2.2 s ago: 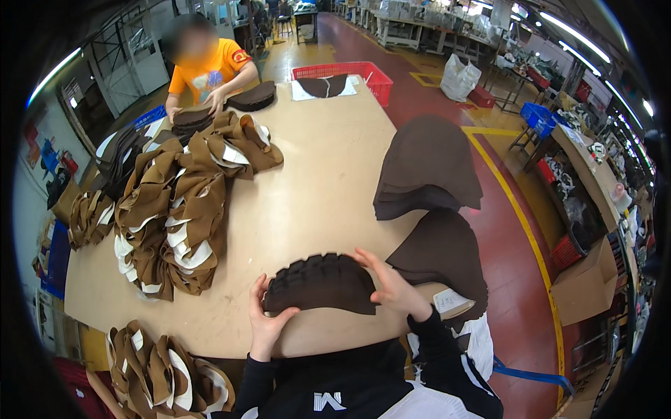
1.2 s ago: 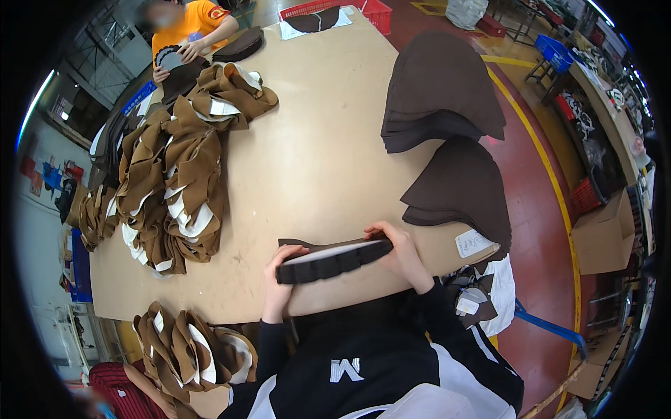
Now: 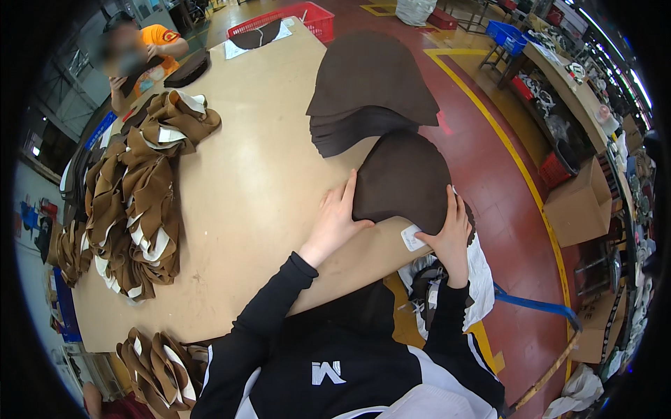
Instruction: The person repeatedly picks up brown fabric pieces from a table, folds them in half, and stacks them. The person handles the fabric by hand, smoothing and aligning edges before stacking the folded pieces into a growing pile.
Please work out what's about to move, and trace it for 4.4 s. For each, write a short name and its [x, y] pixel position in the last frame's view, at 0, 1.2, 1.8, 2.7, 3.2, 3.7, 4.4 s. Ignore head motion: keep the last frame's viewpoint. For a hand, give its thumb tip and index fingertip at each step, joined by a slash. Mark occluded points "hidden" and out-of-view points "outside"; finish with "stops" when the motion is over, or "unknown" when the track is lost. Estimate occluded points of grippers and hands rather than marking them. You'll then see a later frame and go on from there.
left hand: [368, 224]/[350, 171] [379, 220]/[368, 174] [249, 202]/[243, 186] [236, 217]/[228, 202] [236, 219]/[228, 204] stops
right hand: [421, 236]/[452, 188] [436, 218]/[443, 170] [411, 205]/[403, 157] [255, 217]/[244, 203] [255, 217]/[243, 203] [246, 104]/[258, 89] [252, 61]/[273, 44]

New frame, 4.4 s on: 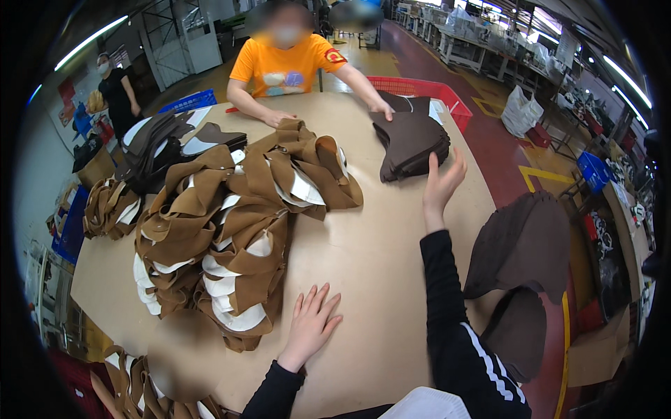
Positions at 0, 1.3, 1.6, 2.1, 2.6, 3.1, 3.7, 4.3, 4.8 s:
stack of dark brown fabric pieces: [411, 142] [401, 199] [396, 243] [384, 330] [392, 374] [404, 376] [401, 378] [396, 386] [404, 379]
dark brown fabric piece: hidden hidden hidden hidden hidden hidden hidden [394, 368] [267, 366]
left hand: [340, 318]/[338, 296] [343, 318]/[338, 298] [331, 302]/[321, 277] [345, 341]/[344, 304] [359, 398]/[344, 366] [349, 381]/[344, 364] [342, 376]/[342, 361] [342, 380]/[337, 362] [230, 378]/[215, 365]
right hand: [429, 154]/[455, 147] [397, 150]/[404, 149] [392, 189]/[402, 187] [367, 264]/[384, 263] [368, 345]/[363, 313] [421, 343]/[412, 323] [407, 324]/[395, 302] [436, 350]/[430, 328] [380, 404]/[361, 392]

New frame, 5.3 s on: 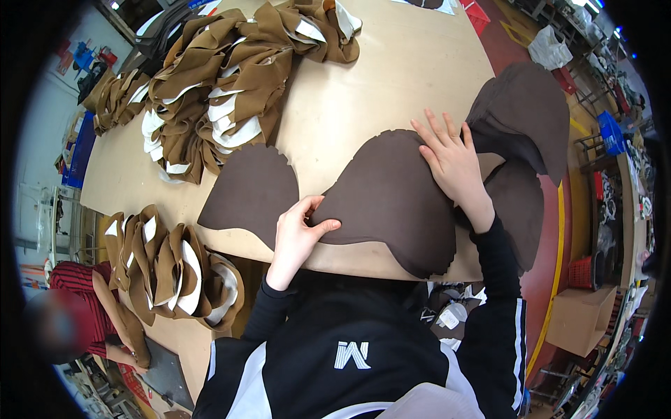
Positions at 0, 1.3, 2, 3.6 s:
dark brown fabric piece: [388, 199] [251, 188] hidden hidden
dark brown fabric piece: hidden [387, 199] [249, 188] hidden
dark brown fabric piece: hidden hidden [379, 201] [251, 192]
left hand: [334, 223]/[320, 202] [337, 207]/[323, 195] [317, 203]/[319, 198] [306, 209]/[313, 221]
right hand: [418, 154]/[408, 127] [407, 152]/[397, 125] [368, 210]/[372, 157] [368, 214]/[365, 157]

